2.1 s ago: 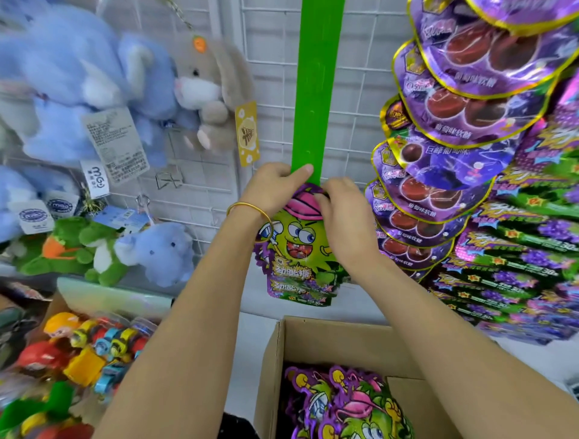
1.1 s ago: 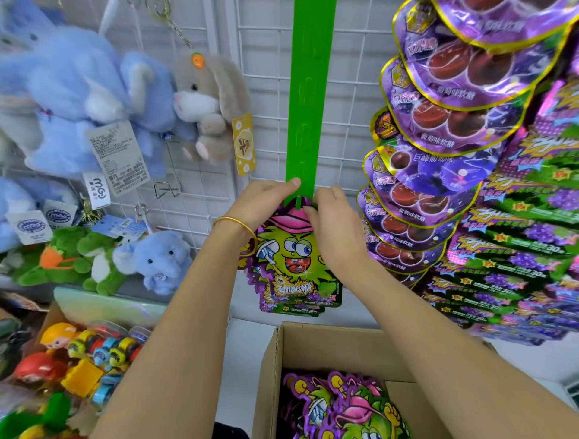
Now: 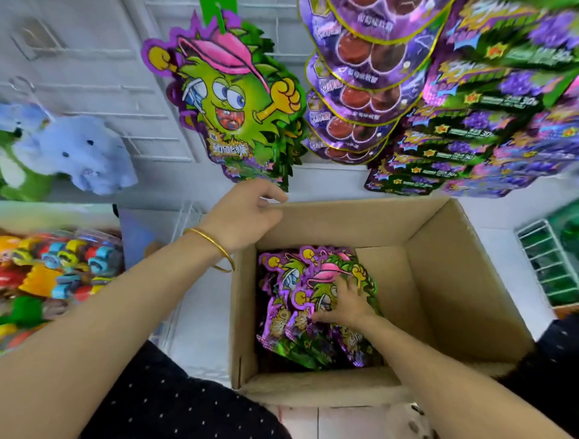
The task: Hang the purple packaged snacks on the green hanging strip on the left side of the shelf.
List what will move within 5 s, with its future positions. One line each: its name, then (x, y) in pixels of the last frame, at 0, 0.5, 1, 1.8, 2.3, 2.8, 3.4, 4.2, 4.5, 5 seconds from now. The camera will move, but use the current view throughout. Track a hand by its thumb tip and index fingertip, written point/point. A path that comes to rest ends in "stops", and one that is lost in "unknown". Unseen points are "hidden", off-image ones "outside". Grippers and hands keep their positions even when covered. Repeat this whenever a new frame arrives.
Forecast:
purple and green cartoon snack packet: (342, 303) (342, 294) (315, 239) (204, 66) (196, 26) (194, 13) (198, 21) (214, 62) stops
purple and green cartoon snack packet: hidden hidden hidden (321, 274) (321, 274) (321, 274) (321, 274) (321, 274) (320, 283) (385, 325)
left hand: (279, 206)/(288, 194) (285, 204)/(295, 197) (318, 196)/(321, 217) (218, 50)/(219, 12) outside outside (185, 34)/outside (283, 195)/(281, 168) (285, 195)/(284, 171) (339, 199)/(337, 220)
right hand: (309, 316)/(336, 274) (316, 295)/(332, 288) (315, 244)/(319, 247) (250, 39)/(253, 40) outside outside outside (299, 291)/(341, 276) (316, 292)/(336, 284) (314, 254)/(318, 264)

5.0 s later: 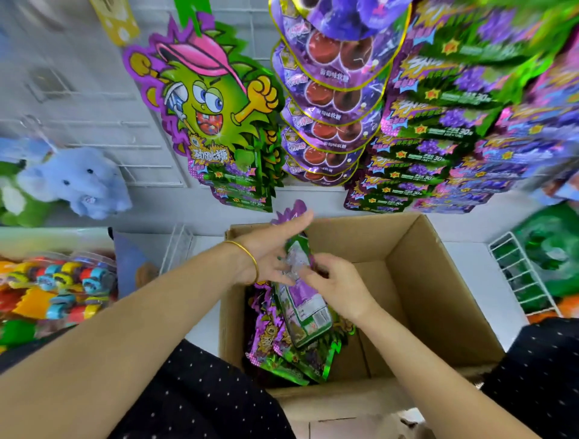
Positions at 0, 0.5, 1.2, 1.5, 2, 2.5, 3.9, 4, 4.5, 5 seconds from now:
purple and green cartoon snack packet: (300, 282) (273, 255) (209, 70) (196, 37) (191, 52) (196, 32) (209, 84) stops
purple and green cartoon snack packet: hidden (315, 322) (315, 322) (315, 322) (315, 322) (315, 322) (315, 322) (315, 322) (311, 316) (315, 292)
left hand: (314, 217)/(313, 236) (262, 228)/(270, 224) outside outside outside outside (246, 184)/(245, 156) (249, 192)/(251, 167) (254, 195)/(260, 181) (303, 231)/(289, 231)
right hand: (295, 268)/(299, 277) (310, 211)/(324, 182) outside/(234, 8) outside outside outside (300, 233)/(299, 221) (300, 281)/(310, 270) (278, 311)/(316, 294) (313, 272)/(320, 283)

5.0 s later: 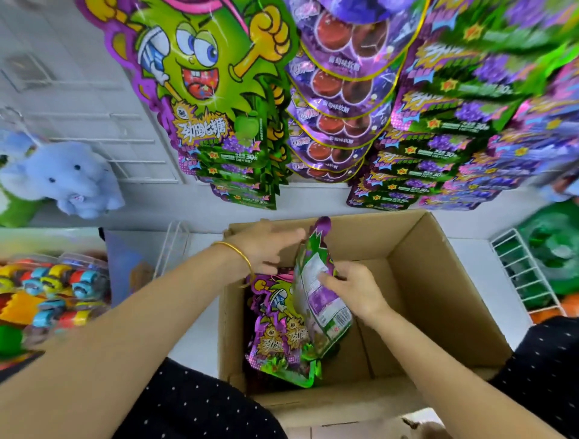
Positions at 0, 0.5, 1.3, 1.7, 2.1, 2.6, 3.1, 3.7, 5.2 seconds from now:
purple and green cartoon snack packet: (318, 294) (298, 245) (233, 48) outside outside outside (199, 29) (223, 124) (223, 124)
purple and green cartoon snack packet: hidden hidden hidden hidden hidden hidden hidden (296, 315) (302, 275)
left hand: (306, 232)/(291, 231) (285, 226)/(281, 225) outside outside outside outside outside (237, 180)/(245, 149) (292, 192)/(289, 237)
right hand: (316, 273)/(323, 285) (328, 219)/(341, 192) outside outside outside outside outside (310, 158)/(301, 140) (295, 267)/(316, 282)

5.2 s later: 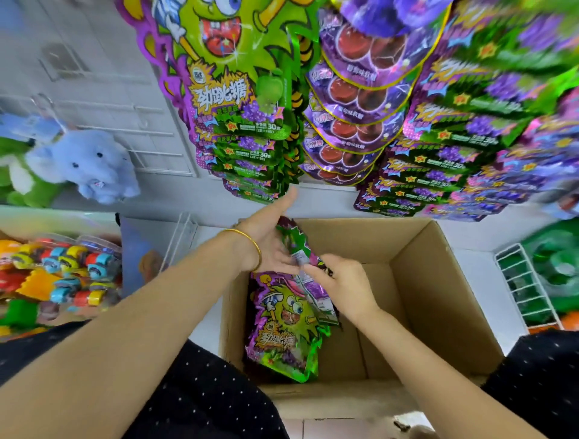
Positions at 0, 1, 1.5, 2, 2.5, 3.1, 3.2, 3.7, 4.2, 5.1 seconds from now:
purple and green cartoon snack packet: (308, 272) (275, 185) outside outside outside (241, 82) stops
purple and green cartoon snack packet: hidden (286, 314) (286, 314) (286, 314) (286, 314) (286, 314) (286, 314) (289, 318) (293, 296) (282, 117)
left hand: (304, 191)/(297, 235) (217, 125)/(228, 102) outside outside outside (252, 177)/(269, 154) (256, 195)/(268, 178) (254, 206)/(264, 197) (278, 216)/(282, 200) outside
right hand: (301, 265)/(319, 280) (295, 110)/(296, 99) outside outside outside (314, 151)/(304, 130) (319, 229)/(313, 214) (301, 313)/(328, 303) (321, 278)/(320, 271) outside

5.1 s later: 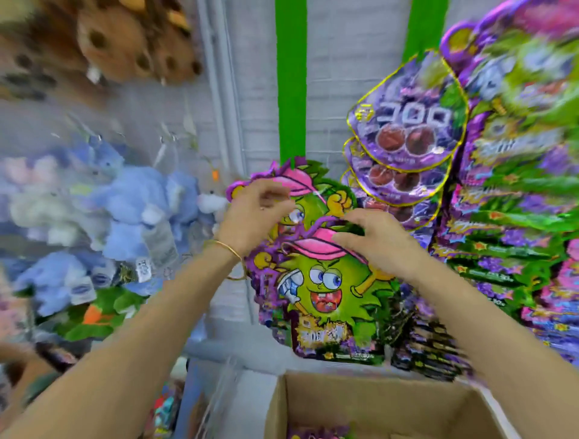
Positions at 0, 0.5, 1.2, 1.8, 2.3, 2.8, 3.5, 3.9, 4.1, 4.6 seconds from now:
purple and green cartoon snack packet: (324, 290) (298, 190) (292, 196) (300, 256) stops
purple and green cartoon snack packet: hidden hidden hidden hidden outside outside (336, 420) (321, 340) (318, 272) (298, 174)
left hand: (293, 204)/(292, 193) (297, 92)/(286, 116) (296, 98)/(281, 128) (300, 303)/(308, 277) (297, 377)/(303, 363) (308, 374)/(314, 362) (320, 383)/(321, 377) (310, 309)/(302, 311) (297, 178)/(295, 177) (301, 56)/(286, 89)
right hand: (328, 234)/(328, 226) (304, 120)/(311, 116) (300, 133)/(312, 129) (339, 264)/(334, 252) outside outside (382, 402)/(377, 389) (340, 295)/(338, 284) (335, 204)/(333, 188) (305, 82)/(311, 83)

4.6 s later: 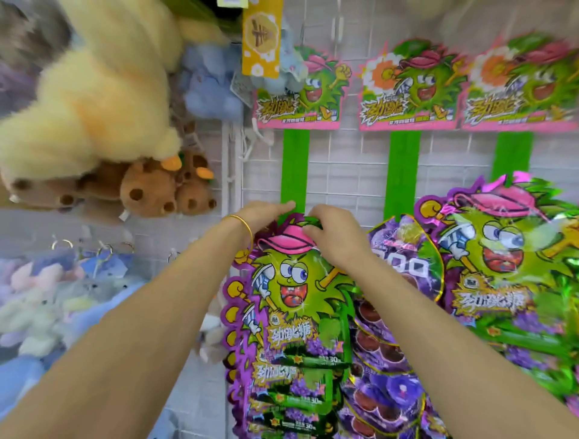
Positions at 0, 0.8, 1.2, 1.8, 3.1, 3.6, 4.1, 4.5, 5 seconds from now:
purple and green cartoon snack packet: outside outside outside outside outside outside (297, 274) (304, 242) (292, 262)
left hand: (301, 201)/(287, 219) (287, 238)/(283, 228) (268, 273)/(263, 241) outside outside (301, 407)/(281, 407) (284, 178)/(286, 193) (294, 171)/(295, 192) (291, 176)/(287, 201)
right hand: (304, 223)/(309, 221) (302, 239)/(312, 241) (319, 255)/(327, 233) outside outside (327, 395)/(325, 376) (307, 213)/(312, 208) (306, 180)/(314, 180) (305, 206)/(314, 205)

